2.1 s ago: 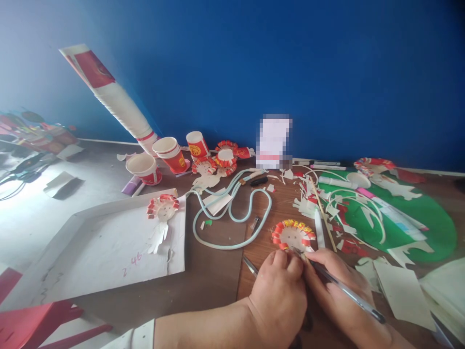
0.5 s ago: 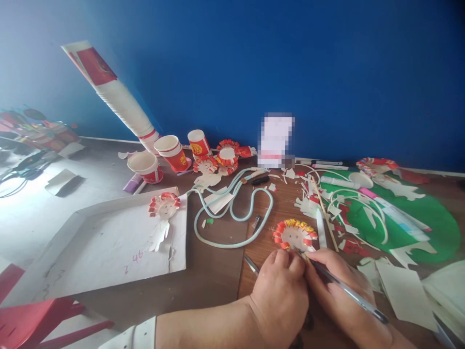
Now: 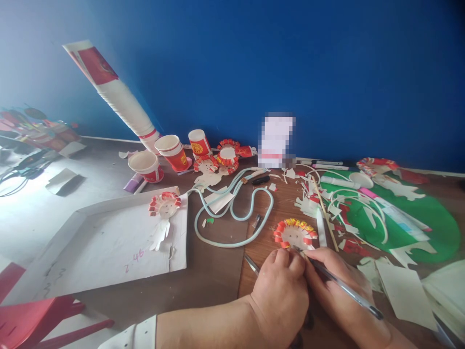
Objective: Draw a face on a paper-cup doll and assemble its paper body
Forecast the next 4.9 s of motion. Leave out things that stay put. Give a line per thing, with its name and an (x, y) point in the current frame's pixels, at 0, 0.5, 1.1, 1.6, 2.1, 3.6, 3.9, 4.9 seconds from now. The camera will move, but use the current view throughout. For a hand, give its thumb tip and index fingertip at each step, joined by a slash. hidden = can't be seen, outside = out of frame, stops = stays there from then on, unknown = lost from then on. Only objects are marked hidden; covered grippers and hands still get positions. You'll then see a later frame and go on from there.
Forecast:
black and clear pen: (344, 286) (343, 285) (350, 288) (349, 287) (347, 287) (348, 288) (349, 288) (356, 285)
left hand: (306, 288)/(300, 278) (306, 288)/(300, 279) (305, 287)/(300, 277) (306, 286)/(302, 274) (306, 291)/(299, 279) (304, 293)/(298, 280) (305, 294)/(300, 280) (301, 280)/(301, 264)
right hand: (305, 259)/(307, 257) (305, 259)/(306, 256) (310, 259)/(309, 256) (308, 259)/(309, 257) (307, 258)/(308, 256) (308, 261)/(308, 257) (309, 261)/(308, 258) (319, 259)/(317, 254)

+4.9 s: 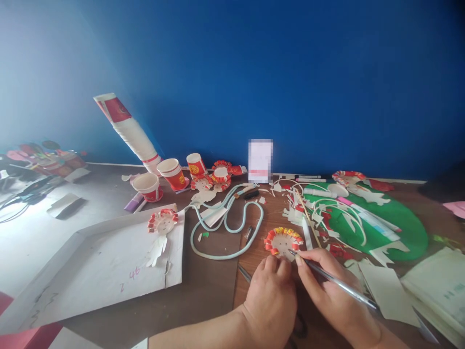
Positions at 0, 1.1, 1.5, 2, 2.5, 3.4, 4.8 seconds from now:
black and clear pen: (334, 280) (349, 270) (332, 270) (327, 271) stops
left hand: (293, 288)/(293, 273) (288, 294)/(291, 270) (283, 284)/(288, 266) (283, 290)/(285, 268) (278, 281)/(283, 262) (281, 283)/(284, 273) (282, 285)/(284, 274)
right hand: (302, 260)/(301, 257) (314, 255)/(314, 257) (302, 259)/(302, 260) (298, 260)/(298, 258) stops

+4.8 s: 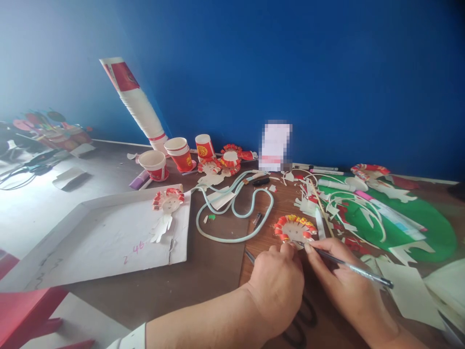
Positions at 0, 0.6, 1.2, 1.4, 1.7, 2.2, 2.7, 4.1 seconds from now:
black and clear pen: (347, 266) (350, 266) (373, 269) (377, 269) (365, 267) (353, 250) (342, 244) (339, 242)
left hand: (292, 273)/(293, 263) (292, 275)/(292, 262) (290, 272)/(294, 248) (294, 275)/(300, 259) (295, 278)/(300, 269) (295, 280)/(300, 271) (302, 276)/(303, 275) (308, 281)/(306, 278)
right hand: (310, 248)/(311, 248) (311, 248)/(312, 248) (326, 244)/(326, 239) (330, 243)/(330, 236) (331, 240)/(333, 226) (342, 233)/(343, 216) (338, 236)/(336, 220) (331, 234)/(333, 220)

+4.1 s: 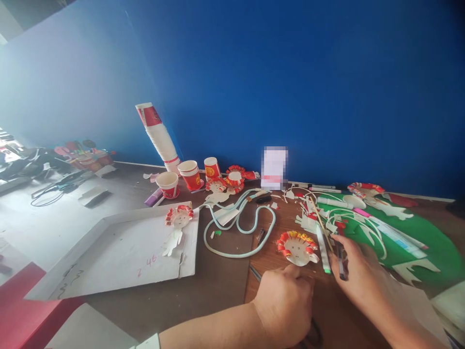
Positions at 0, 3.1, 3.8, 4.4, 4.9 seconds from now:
black and clear pen: (341, 260) (352, 298) (357, 280) (352, 272) (365, 283)
left hand: (311, 298)/(309, 296) (315, 295)/(321, 293) (280, 244)/(283, 225) (297, 256)/(273, 220) (293, 258)/(277, 225)
right hand: (333, 251)/(334, 237) (335, 253)/(329, 256) (342, 250)/(339, 250) (330, 261)/(328, 248) (352, 253)/(345, 237)

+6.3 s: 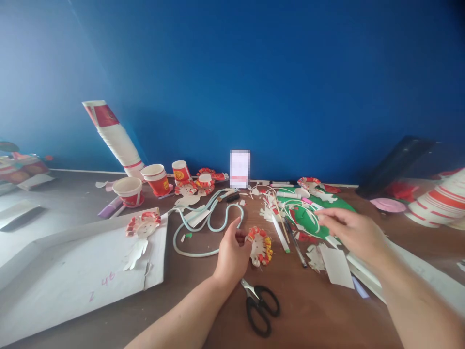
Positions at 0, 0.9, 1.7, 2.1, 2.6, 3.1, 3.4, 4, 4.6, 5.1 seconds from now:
paper-cup doll head with red and yellow curls: (259, 247) (259, 255) (259, 252) (260, 249) (252, 227) (256, 206) (256, 204) (264, 203) (271, 205) (270, 206)
white paper doll body cutout: (267, 214) (267, 214) (265, 212) (267, 207) (279, 213) (287, 218) (279, 225) (270, 241) (274, 233) (274, 233)
left hand: (249, 240)/(240, 219) (253, 239)/(248, 227) (249, 239)/(247, 225) (250, 238)/(247, 224) (250, 229)/(241, 215) (257, 207)/(250, 207) (255, 206)/(250, 203) (264, 206)/(260, 207) (272, 212)/(268, 210) (273, 213)/(269, 211)

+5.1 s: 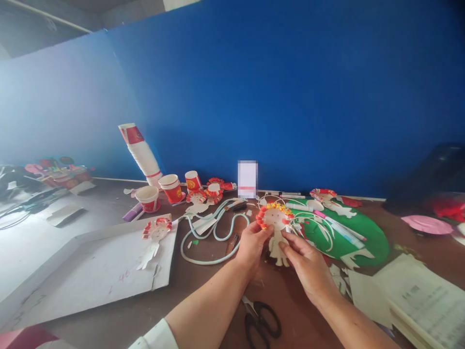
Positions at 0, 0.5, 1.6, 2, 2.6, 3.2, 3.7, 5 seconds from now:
left hand: (276, 225)/(274, 222) (277, 226)/(274, 223) (280, 231)/(275, 227) (279, 231)/(274, 226) (279, 230)/(275, 226) (278, 232)/(275, 231) (277, 234)/(274, 233) (271, 232)/(271, 231)
right hand: (280, 240)/(278, 232) (280, 239)/(279, 232) (281, 240)/(279, 232) (282, 242)/(280, 231) (283, 238)/(281, 230) (280, 220)/(285, 217) (288, 223)/(284, 221) (287, 223)/(285, 217)

